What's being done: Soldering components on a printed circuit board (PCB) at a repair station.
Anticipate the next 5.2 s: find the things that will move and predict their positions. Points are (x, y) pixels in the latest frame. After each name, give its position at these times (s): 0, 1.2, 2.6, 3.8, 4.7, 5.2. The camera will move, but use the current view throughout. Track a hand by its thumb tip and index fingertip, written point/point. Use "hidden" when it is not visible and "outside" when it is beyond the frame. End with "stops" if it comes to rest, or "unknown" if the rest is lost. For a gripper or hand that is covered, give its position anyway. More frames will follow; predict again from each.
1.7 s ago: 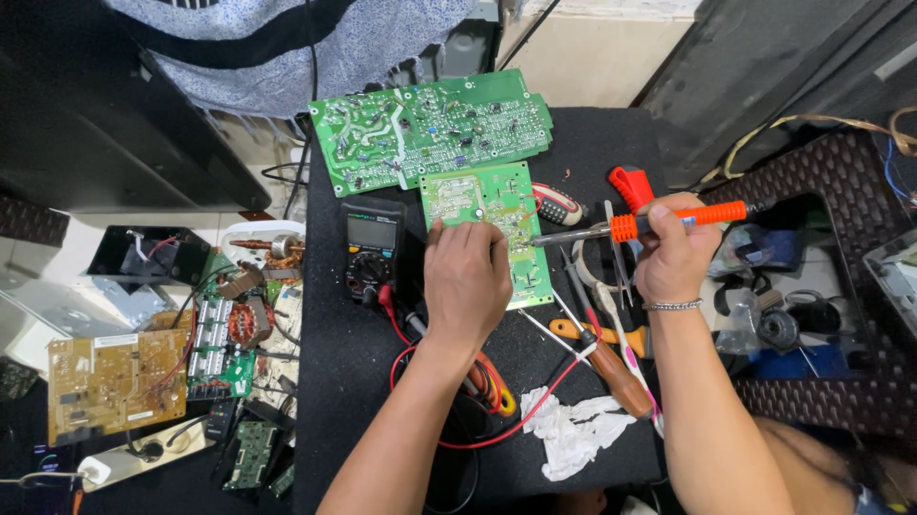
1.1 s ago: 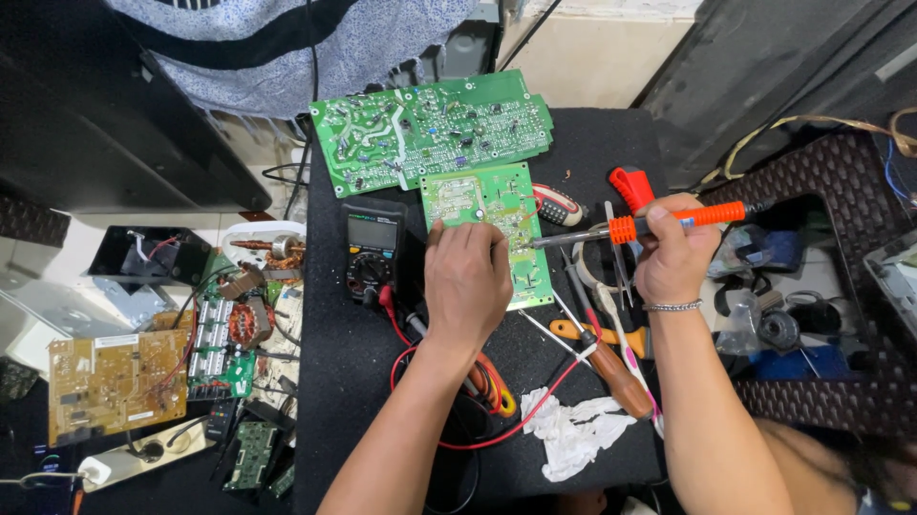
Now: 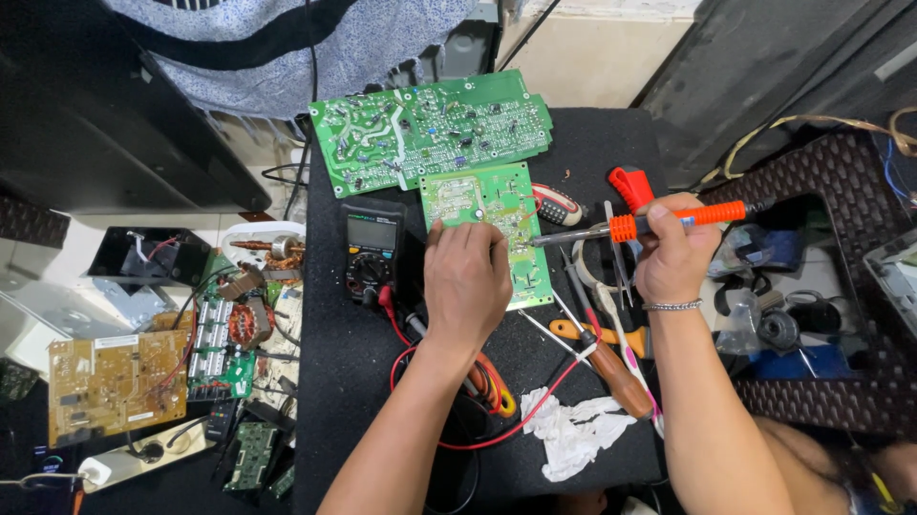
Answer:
orange-handled soldering iron: (630, 226) (637, 225) (907, 284) (733, 221) (553, 190) (528, 197)
left hand: (503, 241)/(499, 245) (500, 242)/(498, 244) (616, 266)/(614, 265) (494, 259)/(491, 251) (487, 274)/(479, 267) (484, 272)/(479, 262)
right hand: (653, 207)/(646, 212) (665, 206)/(658, 210) outside (765, 214)/(757, 212) (536, 230)/(534, 193) (528, 248)/(511, 204)

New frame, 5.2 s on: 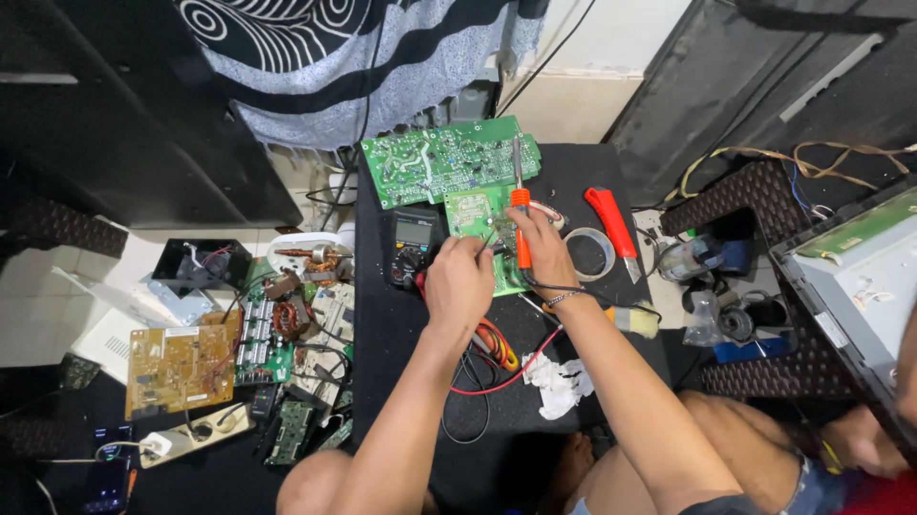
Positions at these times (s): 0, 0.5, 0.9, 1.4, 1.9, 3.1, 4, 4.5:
orange-handled soldering iron: (520, 205) (587, 180) (597, 177) (594, 180) (592, 183) (746, 239) (734, 267) (667, 216)
small black component with wire leads: (487, 242) (511, 243) (529, 245) (536, 243) (537, 244) (533, 247) (534, 252) (527, 245)
left hand: (487, 256)/(483, 251) (509, 253)/(505, 249) (529, 247)/(531, 239) (534, 248)/(538, 242) (533, 249)/(538, 245) (530, 256)/(531, 252) (526, 263)/(528, 259) (517, 253)/(521, 251)
right hand: (521, 246)/(507, 209) (558, 212)/(586, 177) (566, 220)/(608, 171) (566, 227)/(604, 173) (564, 227)/(600, 174) (768, 230)/(759, 236) (750, 261)/(748, 261) (691, 199)/(687, 209)

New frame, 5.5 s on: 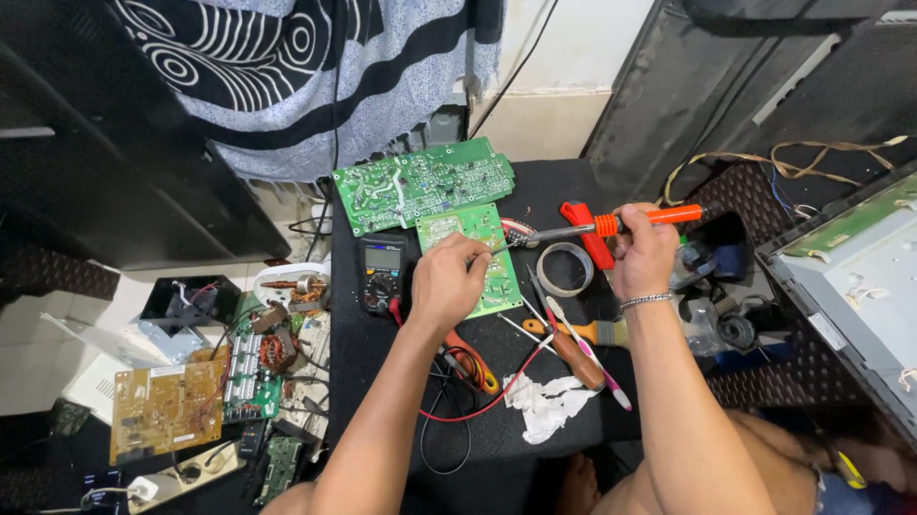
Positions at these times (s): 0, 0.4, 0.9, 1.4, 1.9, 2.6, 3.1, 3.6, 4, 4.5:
orange-handled soldering iron: (612, 225) (612, 225) (610, 224) (612, 222) (651, 222) (709, 325) (699, 302) (646, 237) (661, 234) (620, 232)
small black component with wire leads: (491, 252) (491, 252) (490, 253) (493, 252) (489, 251) (510, 261) (508, 258) (508, 258) (522, 253) (498, 261)
left hand: (485, 259)/(488, 256) (485, 260)/(488, 257) (485, 260)/(488, 257) (484, 259)/(488, 256) (484, 259)/(486, 257) (497, 268)/(505, 264) (496, 266)/(501, 263) (497, 268)/(493, 262) (504, 259)/(501, 254) (487, 269)/(492, 265)
right hand: (631, 206)/(624, 214) (632, 207)/(625, 214) (629, 208)/(621, 214) (632, 207)/(624, 212) (677, 207)/(666, 213) (724, 325)/(724, 327) (710, 298)/(711, 300) (670, 230)/(657, 242) (684, 224)/(667, 231) (637, 211)/(629, 223)

